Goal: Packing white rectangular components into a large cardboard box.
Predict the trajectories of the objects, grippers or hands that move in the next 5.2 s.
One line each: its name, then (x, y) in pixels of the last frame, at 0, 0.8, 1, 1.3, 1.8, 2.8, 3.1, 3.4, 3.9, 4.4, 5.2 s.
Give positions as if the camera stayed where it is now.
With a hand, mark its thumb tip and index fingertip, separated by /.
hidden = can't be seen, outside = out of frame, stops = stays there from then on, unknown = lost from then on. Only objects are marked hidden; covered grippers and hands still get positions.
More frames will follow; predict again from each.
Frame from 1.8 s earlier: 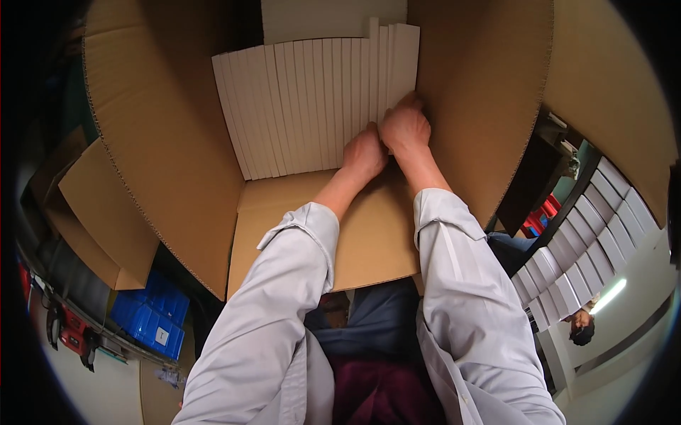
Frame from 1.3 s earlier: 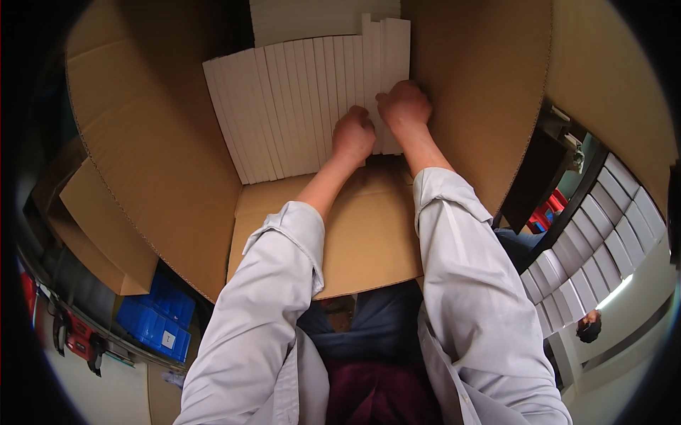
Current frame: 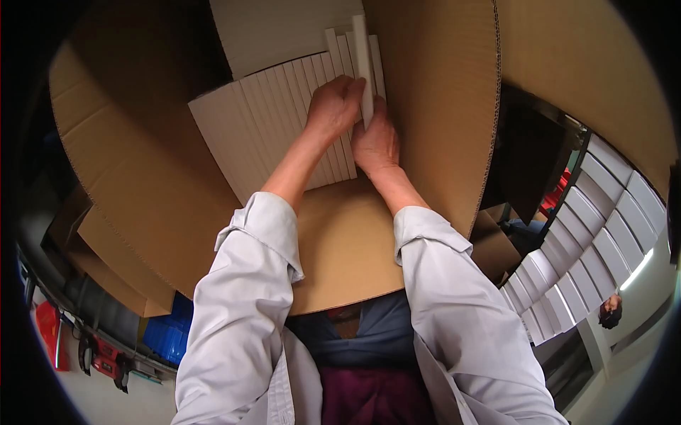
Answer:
slim white rectangular box: (363, 70) (379, 81) (377, 80) (382, 82) (373, 70) (371, 80) (370, 85) (371, 84) (367, 84) (374, 83) (375, 92)
left hand: (359, 85)/(352, 85) (347, 96)/(358, 81) (354, 93)/(360, 84) (357, 101)/(362, 92) (354, 114)/(358, 103) (355, 150)/(366, 132) (354, 153)/(362, 138) (348, 146)/(354, 136) (318, 120)/(323, 100) stops
right hand: (358, 121)/(378, 95) (372, 125)/(379, 106) (371, 125)/(378, 107) (371, 122)/(379, 109) (375, 108)/(389, 84) (363, 82)/(377, 55) (362, 75)/(373, 53) (357, 78)/(371, 55) (346, 72)/(367, 44) (340, 67)/(363, 39) (328, 33)/(345, 31)

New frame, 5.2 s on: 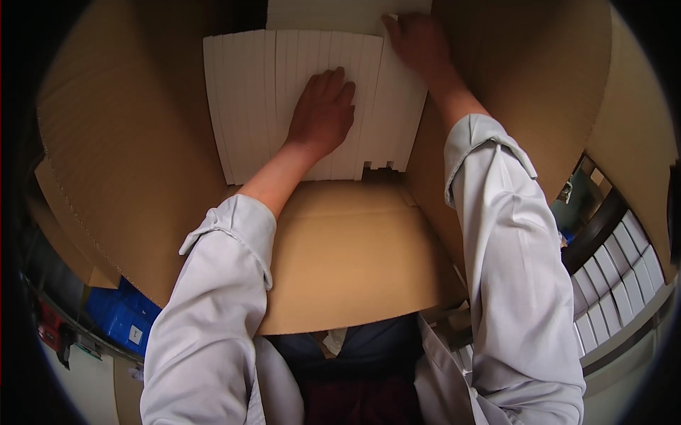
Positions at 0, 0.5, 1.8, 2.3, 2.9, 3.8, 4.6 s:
slim white rectangular box: (408, 96) (411, 96) (410, 110) (409, 118) stops
left hand: (349, 108)/(352, 84) (347, 107)/(353, 83) (345, 108)/(351, 85) (343, 107)/(349, 83) (385, 76)/(389, 53) (427, 64)/(427, 45) (421, 62)/(425, 43)
right hand: (385, 19)/(399, 24) (388, 18)/(392, 16) (386, 37)/(403, 50) (385, 43)/(403, 47) (373, 114)/(410, 96) (364, 116)/(405, 104) (363, 123)/(403, 117)

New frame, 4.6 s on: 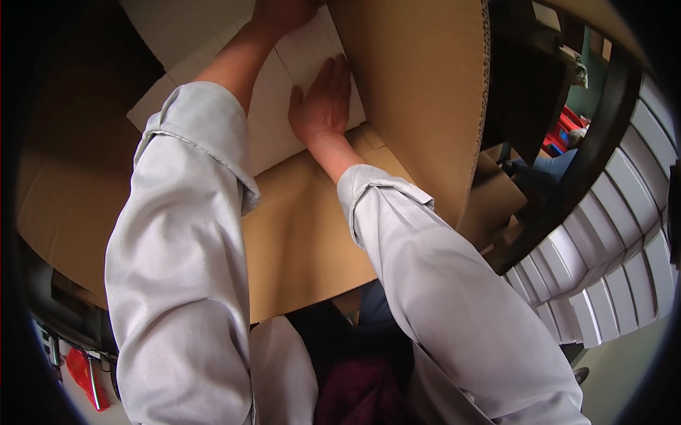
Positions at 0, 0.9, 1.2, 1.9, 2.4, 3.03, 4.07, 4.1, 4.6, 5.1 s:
left hand: (321, 1)/outside (319, 1)/outside (319, 0)/outside (318, 3)/outside (319, 1)/outside (302, 9)/outside (306, 1)/outside outside outside (313, 1)/outside
right hand: (296, 89)/(335, 61) (344, 114)/(345, 122) (341, 111)/(337, 118) (326, 115)/(329, 128) (325, 115)/(330, 124) (320, 115)/(327, 123) (302, 0)/outside outside (310, 21)/(313, 1) (310, 58)/(333, 24)

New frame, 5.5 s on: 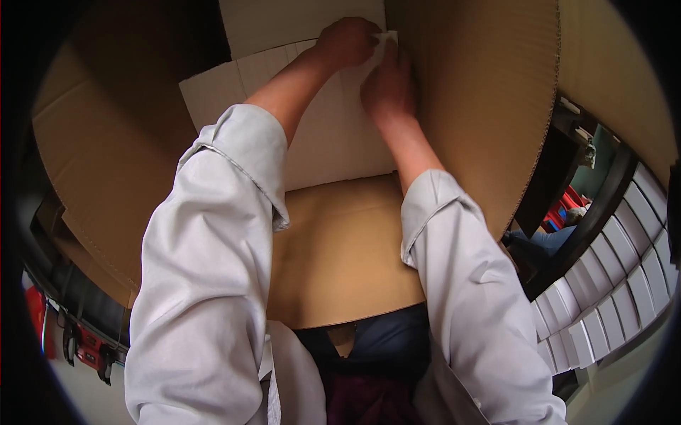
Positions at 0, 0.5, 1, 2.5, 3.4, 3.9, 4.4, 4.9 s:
slim white rectangular box: (390, 101) (390, 101) (390, 101) (381, 93) (380, 70) (383, 71) (389, 71) (384, 80)
right hand: (373, 69)/(391, 42) (372, 45)/(380, 35) (382, 31)/(388, 31) (389, 24)/(396, 23) outside outside outside (396, 3)/outside

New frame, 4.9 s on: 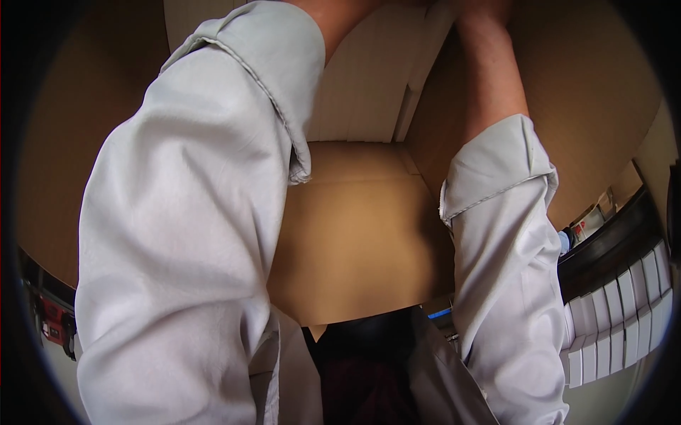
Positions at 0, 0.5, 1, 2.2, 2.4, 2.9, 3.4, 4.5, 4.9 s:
slim white rectangular box: (431, 40) (434, 46) (432, 43) (414, 63) (408, 61) (405, 66) (417, 62) (430, 71) (430, 71)
left hand: outside (441, 1)/outside outside (425, 9)/outside (424, 12)/outside (418, 18)/outside (429, 17)/outside (374, 24)/outside (312, 55)/(311, 24)
right hand: outside outside (423, 26)/(440, 11) (384, 84)/(389, 99) (375, 89)/(386, 104) (367, 98)/(383, 112) (366, 96)/(383, 111) (354, 77)/(379, 98) (304, 87)/(317, 95)

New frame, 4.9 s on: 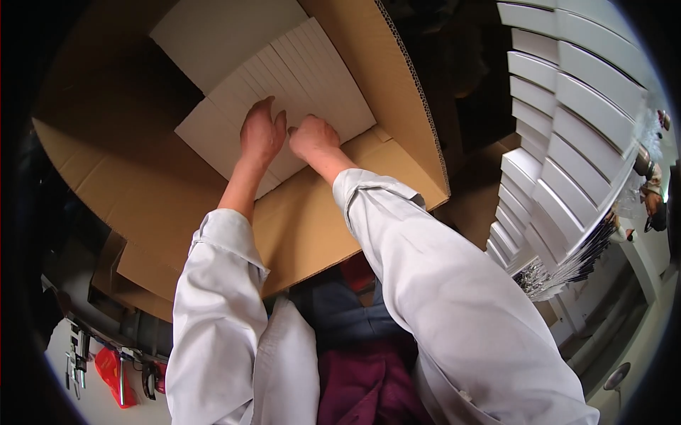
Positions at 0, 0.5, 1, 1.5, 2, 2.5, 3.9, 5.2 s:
stack of slim white boxes: (591, 154) (591, 154) (591, 154) (591, 154) (591, 154) (600, 144) (582, 138) hidden
left hand: (281, 111)/(269, 94) (240, 132)/(232, 121) (265, 212)/(253, 189) (558, 192)/(569, 77) (579, 54)/outside (581, 93)/(552, 20) (575, 163)/(536, 85) unknown
right hand: (290, 131)/(305, 130) (252, 142)/(266, 143) (295, 258)/(304, 249) (474, 282)/(467, 278) (561, 233)/(548, 203) (572, 185)/(559, 171) (571, 176)/(553, 161) (528, 380)/(559, 318)

